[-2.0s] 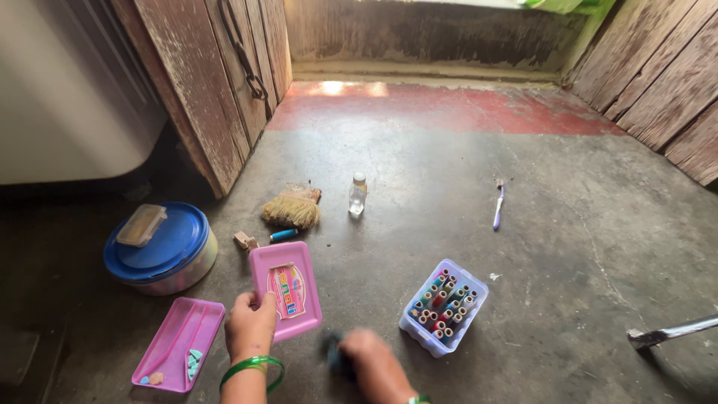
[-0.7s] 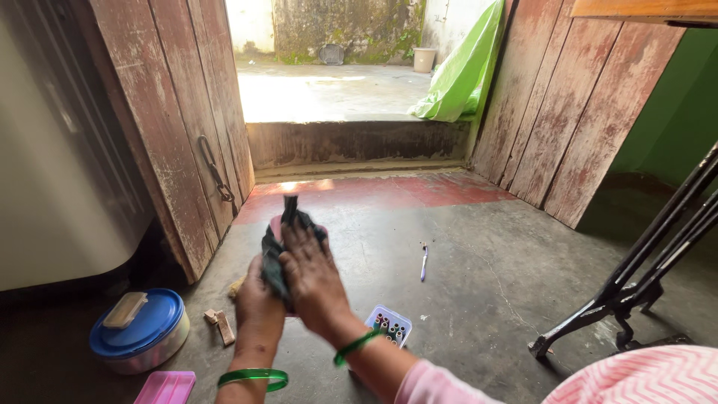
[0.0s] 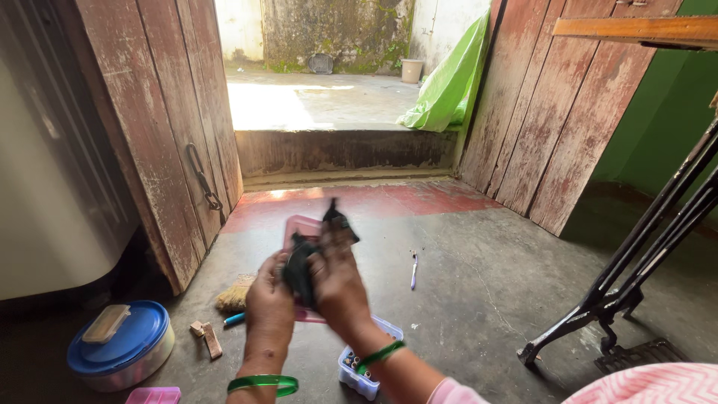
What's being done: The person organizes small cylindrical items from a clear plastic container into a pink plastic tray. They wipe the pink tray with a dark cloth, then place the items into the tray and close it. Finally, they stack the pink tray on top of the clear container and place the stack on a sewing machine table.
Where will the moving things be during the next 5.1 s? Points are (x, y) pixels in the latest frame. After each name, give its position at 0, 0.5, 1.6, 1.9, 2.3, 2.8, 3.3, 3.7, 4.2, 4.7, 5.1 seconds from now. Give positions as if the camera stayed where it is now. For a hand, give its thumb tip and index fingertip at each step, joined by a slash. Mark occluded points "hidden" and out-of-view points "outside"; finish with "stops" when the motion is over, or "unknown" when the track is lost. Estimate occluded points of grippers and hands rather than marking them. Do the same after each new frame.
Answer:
pink plastic lid with label: (303, 260) (295, 334) (284, 269) (268, 270) (270, 266) (269, 248) (301, 258) (279, 267) (258, 277) (273, 276) (317, 343)
dark green cloth: (309, 260) (280, 275) (278, 307) (273, 313) (283, 315) (280, 296) (288, 319) (288, 315) (273, 319) (287, 325) (297, 297)
left hand: (281, 268)/(287, 254) (277, 262)/(294, 263) (259, 244)/(295, 237) (240, 248)/(284, 252) (237, 246)/(257, 234) (247, 242)/(287, 246) (258, 244)/(290, 241) (246, 244)/(277, 238) (220, 256)/(242, 246) (251, 253)/(259, 243) (275, 252)/(290, 234)
right hand: (315, 256)/(326, 218) (297, 266)/(288, 241) (297, 279)/(303, 249) (290, 295)/(292, 276) (299, 314)/(294, 316) (278, 270)/(267, 250) (293, 280)/(277, 257) (297, 290)/(298, 270) (292, 328)/(285, 307) (295, 308)/(291, 306) (308, 282)/(304, 276)

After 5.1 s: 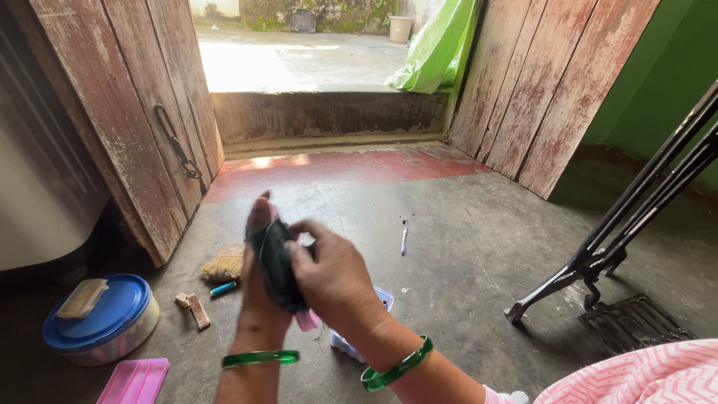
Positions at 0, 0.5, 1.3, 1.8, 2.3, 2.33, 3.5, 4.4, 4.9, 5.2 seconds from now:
pink plastic lid with label: (303, 312) (289, 225) (294, 264) (337, 262) (279, 258) (277, 260) outside stops
dark green cloth: (278, 264) (268, 233) (362, 212) (287, 228) (330, 231) (329, 233) outside stops
left hand: (253, 216)/(271, 197) (260, 220)/(284, 198) (260, 241)/(253, 242) (263, 242)/(278, 241) (229, 245)/(242, 247) (227, 246)/(241, 247) (203, 212)/(273, 196) (100, 221)/(202, 165) (55, 270)/(142, 226) (56, 302)/(134, 279)
right hand: (291, 247)/(287, 241) (277, 247)/(274, 238) (363, 209)/(359, 214) (278, 258)/(283, 217) (326, 246)/(323, 244) (327, 248)/(322, 248) (355, 195)/(312, 189) (309, 159)/(246, 134) (208, 212)/(161, 204) (150, 267)/(124, 272)

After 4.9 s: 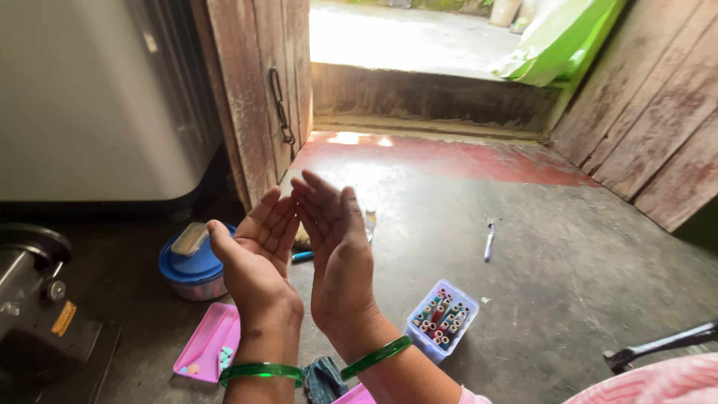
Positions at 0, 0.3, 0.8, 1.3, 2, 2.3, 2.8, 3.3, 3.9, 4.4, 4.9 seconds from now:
pink divided plastic tray: (210, 342) (210, 342) (210, 342) (209, 331) (284, 332) (338, 352) (379, 379) (370, 386) outside outside (348, 354)
small turquoise chalk pieces: (226, 357) (226, 357) (226, 357) (226, 357) (275, 364) (332, 382) outside outside hidden hidden outside
left hand: (206, 222)/(276, 192) (188, 248)/(248, 239) (189, 299)/(221, 291) (159, 331)/(193, 321) (237, 298)/(264, 297) (313, 308)/(313, 313) (337, 372)/(337, 377) (334, 389)/(335, 379) outside (370, 402)/(349, 362) (361, 392)/(321, 324)
right hand: (355, 192)/(306, 175) (275, 234)/(248, 232) (230, 303)/(226, 288) (241, 345)/(234, 342) (310, 360)/(303, 357) (374, 378)/(365, 375) outside (411, 390)/(407, 387) (402, 396)/(404, 386) (396, 370)/(394, 358) (353, 332)/(352, 318)

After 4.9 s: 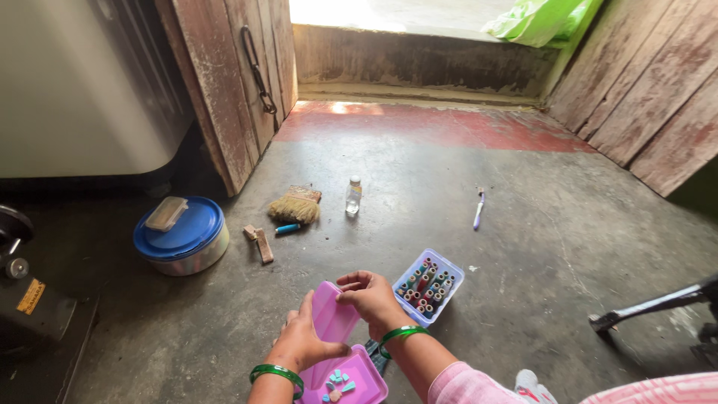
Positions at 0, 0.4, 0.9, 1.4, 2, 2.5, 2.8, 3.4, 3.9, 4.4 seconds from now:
pink plastic lid with label: (346, 382) (346, 382) (341, 386) (344, 297) stops
dark green cloth: (376, 353) (376, 353) (376, 353) (376, 353) (327, 351) (315, 260) (330, 217) (315, 214) (331, 184) (306, 223)
pink divided plastic tray: (332, 318) (299, 315) (298, 303) (286, 295) (267, 282) (306, 236) (312, 221) (301, 201) (302, 208) (297, 171)
small turquoise chalk pieces: (339, 384) (339, 384) (341, 373) (350, 294) (350, 290) (350, 290) hidden hidden hidden hidden
left hand: (346, 353)/(306, 289) (316, 305)/(299, 297) (306, 289)/(296, 292) (287, 277)/(290, 287) (251, 259)/(277, 267) (289, 229)/(324, 233) (302, 207)/(338, 202) (279, 190)/(326, 185) (286, 180)/(327, 170) (268, 170)/(310, 173)
right hand: (338, 297)/(337, 283) (343, 344)/(333, 343) (343, 348)/(342, 351) (370, 299)/(370, 292) (344, 350)/(334, 344) (305, 294)/(308, 260) (332, 244)/(336, 207) (309, 249)/(316, 200) (316, 206)/(325, 150) (309, 242)/(309, 178)

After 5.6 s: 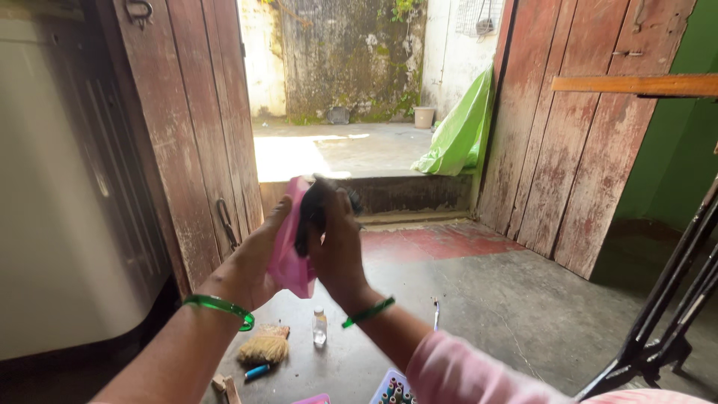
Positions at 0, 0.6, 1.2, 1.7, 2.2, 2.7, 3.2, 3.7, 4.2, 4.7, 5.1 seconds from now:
dark green cloth: (319, 211) (314, 200) (338, 192) (312, 225) (317, 212) (346, 211) (349, 178) (377, 192) (358, 189) (363, 171) (374, 176)
pink divided plastic tray: (294, 238) (299, 181) (316, 205) (295, 202) (313, 199) (324, 227) (361, 248) (370, 240) (366, 235) (354, 222) (342, 202)
left hand: (285, 200)/(314, 219) (283, 141)/(306, 147) (307, 170)/(326, 184) (283, 171)/(301, 180) (303, 184)/(311, 186) (311, 197)/(308, 213) (345, 206)/(352, 205) (372, 222)/(371, 208) (365, 232)/(365, 224) (361, 229)/(360, 219) (356, 199)/(347, 187)
right hand: (315, 221)/(320, 180) (316, 203)/(318, 161) (342, 195)/(347, 165) (315, 233)/(312, 191) (319, 172)/(316, 178) (349, 183)/(346, 186) (341, 171)/(338, 155) (385, 181)/(374, 177) (367, 184)/(356, 179) (364, 171)/(357, 163) (386, 183)/(384, 179)

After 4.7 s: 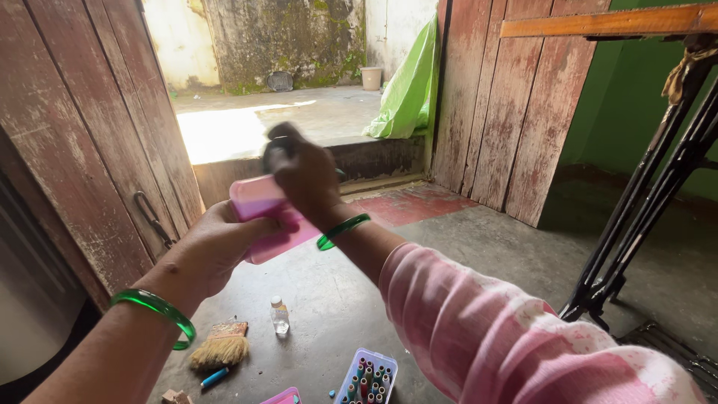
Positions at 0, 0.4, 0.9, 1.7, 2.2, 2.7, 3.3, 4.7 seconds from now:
dark green cloth: (280, 148) (301, 152) (278, 149) (298, 149) (252, 199) (293, 232) (303, 246) (292, 352)
pink divided plastic tray: (273, 217) (256, 191) (266, 203) (256, 194) (291, 254) (279, 253) (273, 263) (264, 289)
left hand: (282, 225)/(282, 209) (271, 187)/(262, 171) (235, 166)/(276, 165) (199, 188)/(245, 192) (257, 207)/(266, 208) (255, 211)/(262, 209) (257, 232)/(255, 233) (240, 261)/(233, 276)
right hand: (282, 149)/(272, 139) (316, 159)/(314, 153) (286, 151)/(296, 132) (319, 128)/(297, 126) (261, 200)/(235, 184) (284, 227)/(271, 226) (292, 239)/(285, 237) (277, 337)/(271, 345)

